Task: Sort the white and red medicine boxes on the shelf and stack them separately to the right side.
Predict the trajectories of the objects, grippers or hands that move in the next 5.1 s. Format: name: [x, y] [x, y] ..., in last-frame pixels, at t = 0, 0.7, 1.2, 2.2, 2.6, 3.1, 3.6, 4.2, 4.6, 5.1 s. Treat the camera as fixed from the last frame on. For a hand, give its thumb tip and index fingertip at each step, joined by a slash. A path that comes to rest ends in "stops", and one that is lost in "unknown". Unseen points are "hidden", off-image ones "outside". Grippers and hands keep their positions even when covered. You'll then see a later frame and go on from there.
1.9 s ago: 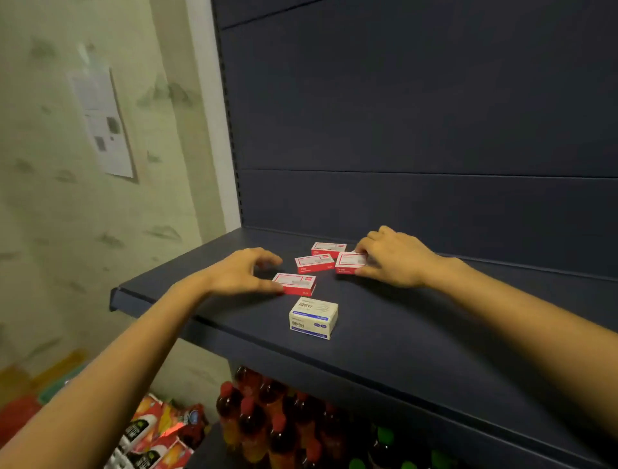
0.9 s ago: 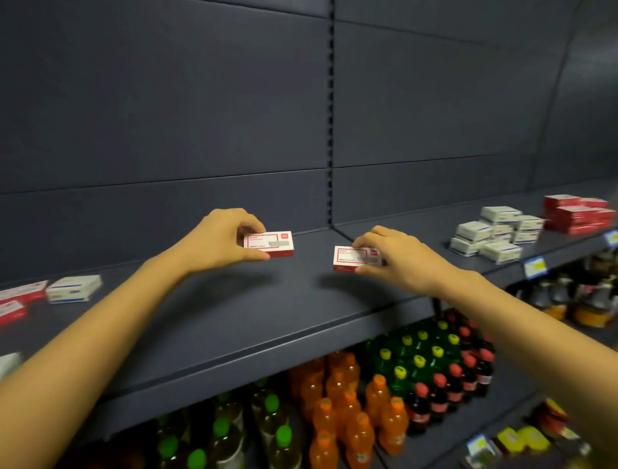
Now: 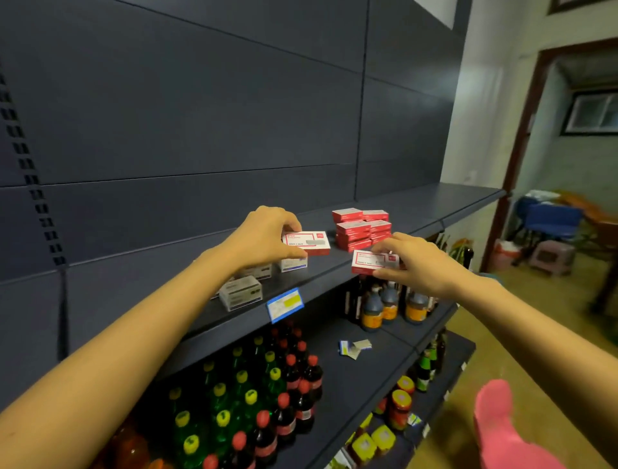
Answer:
red and white box: [306, 242] [354, 215] stops
red and white box: [375, 262] [398, 212] [383, 217] hidden hidden hidden hidden hidden hidden hidden
left hand: [308, 251]/[301, 230] [359, 219]/[347, 206] [350, 207]/[339, 205] [8, 313]/outside unknown
right hand: [370, 269]/[368, 248] [395, 217]/[391, 205] [379, 218]/[372, 213] [134, 269]/[108, 256] outside unknown

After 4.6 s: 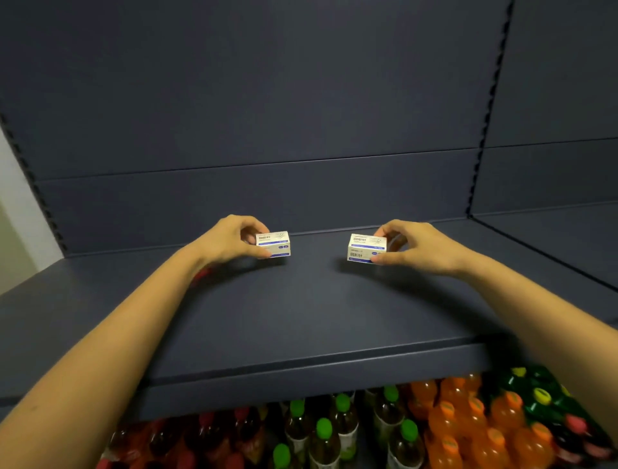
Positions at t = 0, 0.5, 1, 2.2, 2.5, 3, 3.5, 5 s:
red and white box: [190, 273] [190, 273] [190, 273] [190, 273] [190, 273] [190, 273] [190, 273] [196, 253]
red and white box: [201, 274] [201, 274] [201, 274] [201, 274] [201, 274] [201, 274] [201, 274] [241, 239]
white box with blue stripe: [367, 249] [582, 257] outside outside stops
white box with blue stripe: [273, 244] [484, 235] outside outside stops
left hand: [269, 256]/[270, 237] [488, 251]/[478, 228] outside outside outside outside/[576, 256] [374, 357]/[324, 349] [179, 254]/[171, 240]
right hand: [369, 259]/[372, 242] [593, 269]/[589, 247] outside outside outside outside [447, 296]/[413, 270] [240, 241]/[246, 227]

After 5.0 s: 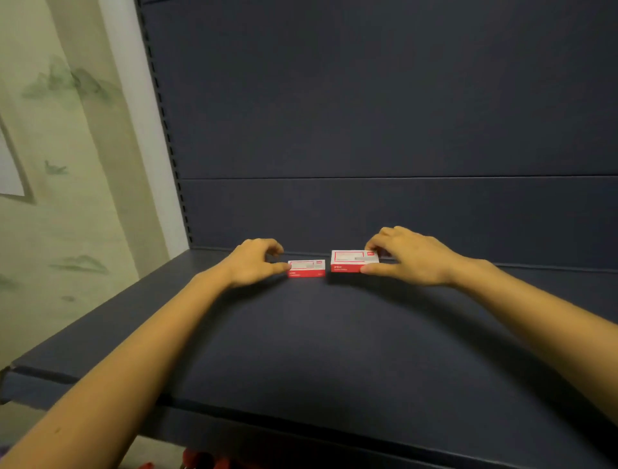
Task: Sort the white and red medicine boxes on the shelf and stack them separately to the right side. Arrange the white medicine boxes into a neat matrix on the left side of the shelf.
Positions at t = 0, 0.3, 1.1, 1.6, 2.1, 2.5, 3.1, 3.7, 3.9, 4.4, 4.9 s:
red and white box: [306, 268] [307, 267] [505, 274] outside outside hidden hidden hidden hidden hidden hidden
red and white box: [354, 260] [401, 268] outside outside hidden hidden hidden hidden hidden hidden hidden
left hand: [291, 266]/[283, 249] [301, 275]/[299, 260] [498, 281]/[496, 256] outside outside unknown
right hand: [358, 265]/[362, 248] [402, 274]/[410, 257] outside outside unknown

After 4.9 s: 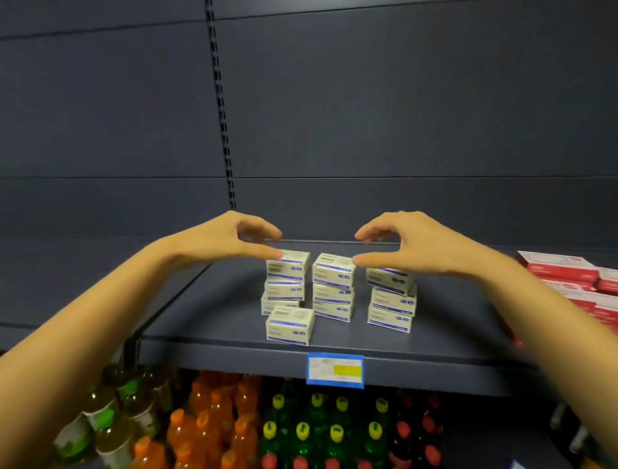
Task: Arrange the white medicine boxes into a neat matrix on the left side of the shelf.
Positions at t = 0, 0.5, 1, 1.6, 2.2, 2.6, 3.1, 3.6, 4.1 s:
white box with blue stripe: [288, 264] [284, 260] [302, 246] [312, 250] [306, 243] stops
white box with blue stripe: [334, 270] [331, 264] [347, 233] [338, 249] [333, 244] stops
white box with blue stripe: [285, 288] [285, 288] [285, 288] [285, 288] [284, 280] [288, 256] [309, 260] [306, 256] [301, 250]
white box with blue stripe: [333, 293] [333, 293] [333, 293] [333, 293] [331, 283] [332, 275] [345, 259] [336, 257] [332, 252]
white box with blue stripe: [332, 310] [332, 310] [332, 310] [332, 310] [332, 310] [332, 310] [332, 310] [332, 310] [326, 298]
left hand: [281, 255]/[288, 236] [270, 259]/[280, 251] [294, 248]/[295, 242] [303, 250]/[306, 243] [271, 285]/[279, 269] [279, 255]/[282, 245] [302, 260]/[301, 250] [299, 247]/[298, 237] [268, 299]/[277, 287]
right hand: [352, 260]/[351, 236] [318, 270]/[327, 254] [343, 238]/[345, 227] [337, 253]/[335, 244] [315, 280]/[320, 264] [322, 283]/[331, 265] [340, 263]/[345, 250] [332, 252]/[335, 241] [322, 302]/[333, 282]

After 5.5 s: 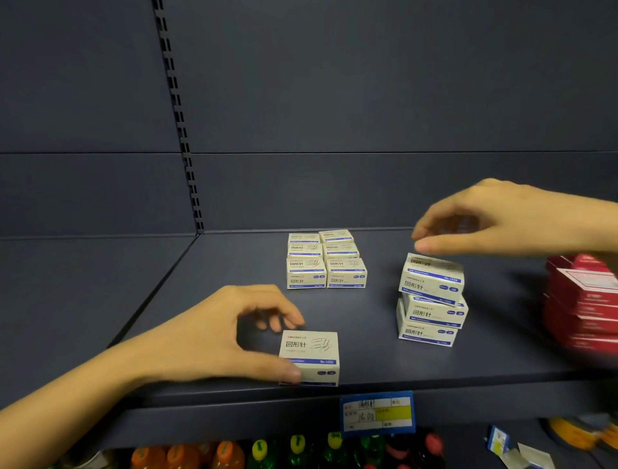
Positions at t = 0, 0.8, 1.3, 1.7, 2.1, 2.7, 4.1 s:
white box with blue stripe: [432, 278] [380, 266] [352, 296] [356, 290] stops
white box with blue stripe: [309, 357] [304, 293] [305, 292] stops
white box with blue stripe: [435, 308] [435, 308] [435, 308] [444, 296] [472, 274] [365, 326] [359, 315]
white box with blue stripe: [427, 332] [427, 332] [427, 332] [427, 332] [420, 321] [307, 327] [309, 317]
left hand: [302, 373]/[312, 325] [301, 302]/[295, 281] [304, 280]/[301, 270] [392, 311]/[387, 283] [414, 329]/[408, 296] [305, 342]/[301, 310] [308, 237]/[311, 229]
right hand: [416, 246]/[406, 245] [379, 282]/[370, 253] [358, 284]/[351, 255] [452, 318]/[435, 286] [488, 300]/[467, 266] [368, 346]/[366, 305] [327, 235]/[321, 237]

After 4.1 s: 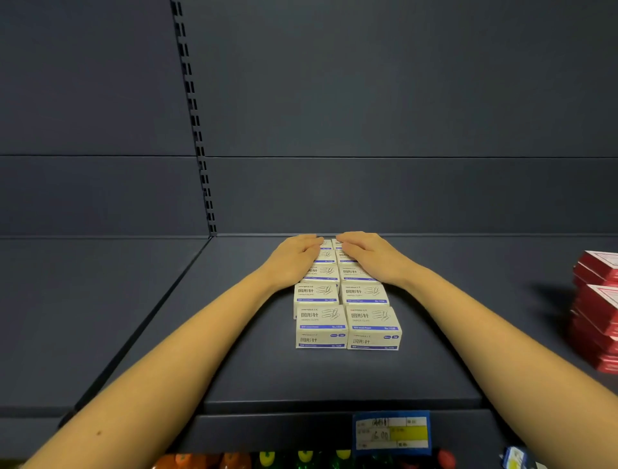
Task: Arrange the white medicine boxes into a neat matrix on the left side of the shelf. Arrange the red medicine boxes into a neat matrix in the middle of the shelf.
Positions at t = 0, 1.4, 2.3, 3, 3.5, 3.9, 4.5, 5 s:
red and white box: [601, 302] [601, 302] [601, 302] [601, 302] [601, 302] outside [475, 240] [462, 249]
red and white box: [601, 264] [601, 264] outside [462, 257] [532, 260] stops
red and white box: outside outside outside [535, 255] outside stops
red and white box: hidden hidden [610, 278] [610, 278] [610, 278] outside [550, 232] [509, 248]
left hand: [321, 243]/[323, 235] [412, 229]/[427, 206] outside/[597, 244] [459, 263]/[445, 251] [599, 254]/[568, 250] outside/[610, 293] [476, 245]/[454, 235] [458, 253]/[438, 246]
right hand: [340, 241]/[334, 243] [465, 253]/[438, 239] outside [530, 264]/[515, 252] outside/[593, 237] outside [568, 242]/[550, 225] [521, 255]/[507, 241]

